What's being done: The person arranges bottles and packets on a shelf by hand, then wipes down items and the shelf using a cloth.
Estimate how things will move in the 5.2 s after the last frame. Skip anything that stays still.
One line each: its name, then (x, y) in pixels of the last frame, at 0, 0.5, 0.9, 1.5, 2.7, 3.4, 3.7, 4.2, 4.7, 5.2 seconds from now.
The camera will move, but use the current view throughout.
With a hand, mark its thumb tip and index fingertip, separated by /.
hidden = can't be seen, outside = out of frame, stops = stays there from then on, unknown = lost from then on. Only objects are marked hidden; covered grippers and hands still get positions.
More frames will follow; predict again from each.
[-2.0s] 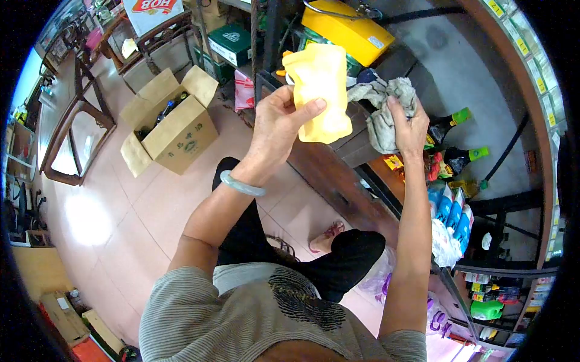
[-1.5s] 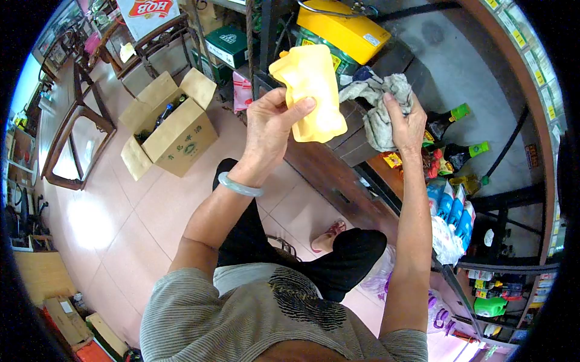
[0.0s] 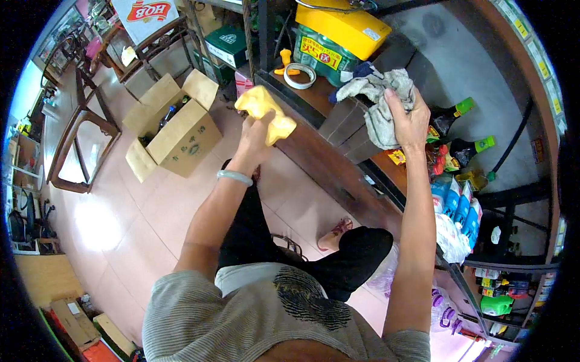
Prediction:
yellow plastic packet: (266, 113) (289, 77) (298, 65) (299, 68) (306, 69) (228, 121) (232, 123) (246, 124) (238, 132) (246, 133)
gray cleaning cloth: (379, 101) (379, 99) (379, 101) (380, 99) (378, 98) (271, 48) (283, 70) (279, 80) (298, 77) (318, 90)
orange plastic handle tool: (286, 62) (286, 62) hidden hidden (274, 58) (174, 90) (191, 84) (209, 81) (208, 93) (222, 93)
left hand: (272, 110)/(271, 109) (298, 83)/(290, 81) (305, 73)/(282, 68) (283, 75)/(281, 71) (310, 74)/(289, 76) (225, 128)/(221, 119) (229, 128)/(229, 120) (243, 129)/(243, 120) (234, 137)/(233, 128) (243, 138)/(242, 129)
right hand: (389, 92)/(397, 85) (390, 92)/(396, 87) (391, 92)/(396, 90) (391, 93)/(396, 92) (389, 94)/(399, 91) (269, 44)/(286, 35) (273, 72)/(285, 62) (271, 93)/(279, 77) (285, 84)/(291, 68) (309, 82)/(328, 76)

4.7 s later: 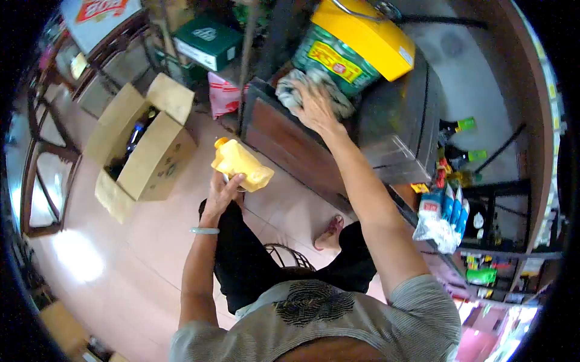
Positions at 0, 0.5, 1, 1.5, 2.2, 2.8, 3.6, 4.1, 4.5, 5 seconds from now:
yellow plastic packet: (243, 166) (254, 167) (249, 166) (245, 164) (251, 159) (246, 161) (245, 164) (228, 168) (228, 166) (235, 162)
gray cleaning cloth: (310, 92) (328, 106) (294, 123) (311, 108) (275, 113) (271, 123) (262, 120) (281, 8) (253, 77) (271, 97)
orange plastic handle tool: (222, 143) (235, 144) (229, 144) (222, 144) (231, 138) (223, 142) (220, 146) (202, 154) (202, 150) (210, 146)
left hand: (241, 176)/(233, 160) (254, 176)/(247, 161) (249, 177)/(240, 159) (244, 174)/(235, 159) (251, 167)/(241, 153) (247, 171)/(234, 154) (245, 174)/(232, 154) (229, 178)/(216, 160) (228, 175)/(217, 158) (236, 172)/(223, 156)
right hand: (294, 101)/(301, 81) (319, 96)/(339, 88) (269, 123)/(286, 110) (346, 58)/(341, 70) (272, 74)/(277, 57) (277, 100)/(282, 86) (270, 97)/(266, 88) unknown

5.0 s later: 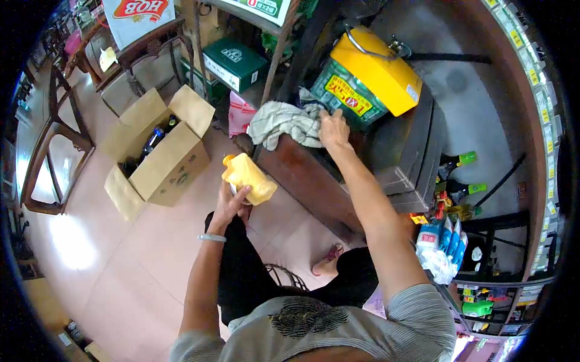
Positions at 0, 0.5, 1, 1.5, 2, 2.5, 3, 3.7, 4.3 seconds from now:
yellow plastic packet: (249, 178) (253, 178) (239, 185) (233, 196) (240, 189) (240, 190) (243, 188) stops
gray cleaning cloth: (288, 123) (291, 123) (320, 171) (279, 146) (293, 141) (308, 140) (284, 115) (282, 122) (286, 124)
left hand: (249, 188)/(239, 171) (252, 187)/(242, 171) (239, 193)/(231, 181) (234, 205)/(229, 194) (240, 198)/(235, 186) (239, 198)/(235, 187) (242, 194)/(238, 185) (245, 191)/(241, 183) (246, 196)/(241, 185)
right hand: (322, 120)/(323, 116) (279, 119)/(300, 108) (314, 173)/(320, 163) (292, 155)/(302, 135) (301, 139)/(309, 125) (332, 129)/(342, 129) (301, 91)/(315, 82) (296, 107)/(302, 81) (298, 117)/(306, 107)

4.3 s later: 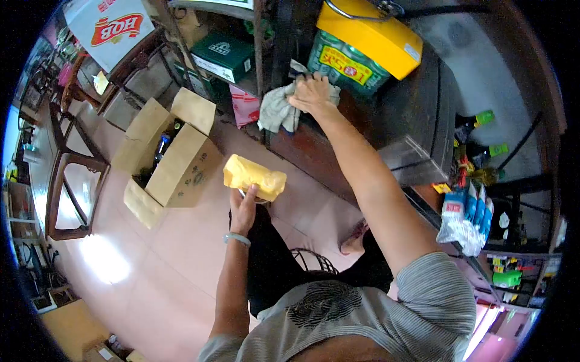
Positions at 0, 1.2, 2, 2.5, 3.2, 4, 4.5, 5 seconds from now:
yellow plastic packet: (255, 177) (239, 193) (335, 103) (336, 99) (351, 99) (313, 95) (305, 87) (300, 81)
gray cleaning cloth: (286, 106) (322, 187) (354, 249) (349, 245) (345, 250) (342, 249) stops
roll of tape: hidden hidden (334, 126) (330, 115) (338, 113) (347, 110) stops
orange plastic handle tool: hidden hidden (313, 105) hidden hidden (341, 103) stops
left hand: (254, 187)/(249, 176) (240, 204)/(235, 190) (339, 109)/(335, 107) (342, 107)/(307, 101) (352, 99)/(339, 91) (306, 88)/(289, 84) (300, 111)/(298, 95) (291, 99)/(291, 80)
right hand: (296, 96)/(303, 85) (325, 193)/(332, 176) (358, 248)/(361, 238) (356, 251)/(358, 240) (348, 254)/(354, 241) (344, 257)/(349, 244) stops

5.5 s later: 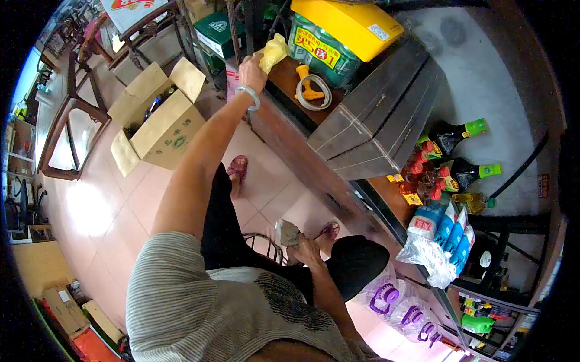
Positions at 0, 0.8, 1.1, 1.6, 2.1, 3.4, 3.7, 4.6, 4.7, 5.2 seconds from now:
yellow plastic packet: (273, 53) (270, 58) (270, 58) (270, 55) (276, 39) (318, 105) (311, 99) (307, 87) (315, 93) (305, 81)
roll of tape: (314, 92) (314, 92) (309, 96) (303, 96) (303, 96) (291, 127) (283, 114) (292, 103) (301, 94) (301, 94)
orange plastic handle tool: (307, 83) (306, 82) (298, 85) (295, 79) (281, 59) stops
left hand: (259, 68)/(262, 52) (308, 92)/(293, 94) (301, 103)/(288, 100) (295, 74)/(269, 72) (267, 56)/(268, 58) (299, 106)/(308, 100) (289, 93)/(288, 93) (281, 74)/(287, 83) (291, 74)/(298, 79) (284, 64)/(286, 72)

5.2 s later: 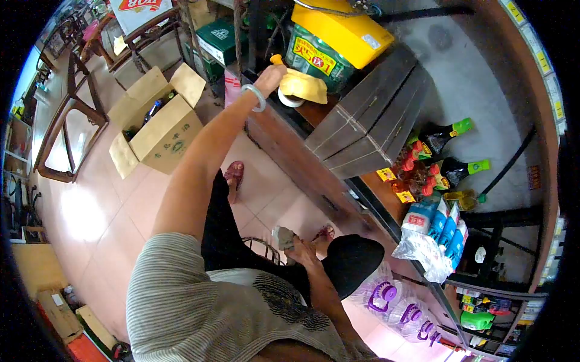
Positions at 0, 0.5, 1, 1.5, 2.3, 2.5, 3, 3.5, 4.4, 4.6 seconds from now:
yellow plastic packet: (304, 87) (296, 87) (308, 99) (301, 94) (317, 88) (317, 88) (317, 88) (317, 88) (317, 88) hidden
gray cleaning cloth: (284, 239) (284, 240) (284, 240) (285, 241) (288, 240) (287, 242) (293, 242) (292, 241) (297, 243) (314, 256)
chrome faucet with curved spout: (339, 14) (339, 14) (339, 14) (339, 14) (339, 14) (339, 14) (344, 11) (367, 13) (440, 118) (440, 151)
left hand: (284, 70)/(286, 79) (289, 85)/(277, 85) (297, 97)/(293, 102) (308, 110)/(306, 111) (301, 78)/(288, 80) (302, 31)/(294, 39) outside/(300, 6) outside/(338, 0) (420, 117)/(409, 104) (394, 150)/(390, 139)
right hand: (285, 252)/(294, 240) (285, 252)/(295, 242) (285, 253)/(294, 242) (285, 253)/(295, 241) (287, 249)/(296, 239) (286, 248)/(294, 238) (290, 249)/(297, 240) (290, 248)/(297, 239) (294, 252)/(302, 245) (323, 260)/(326, 246)

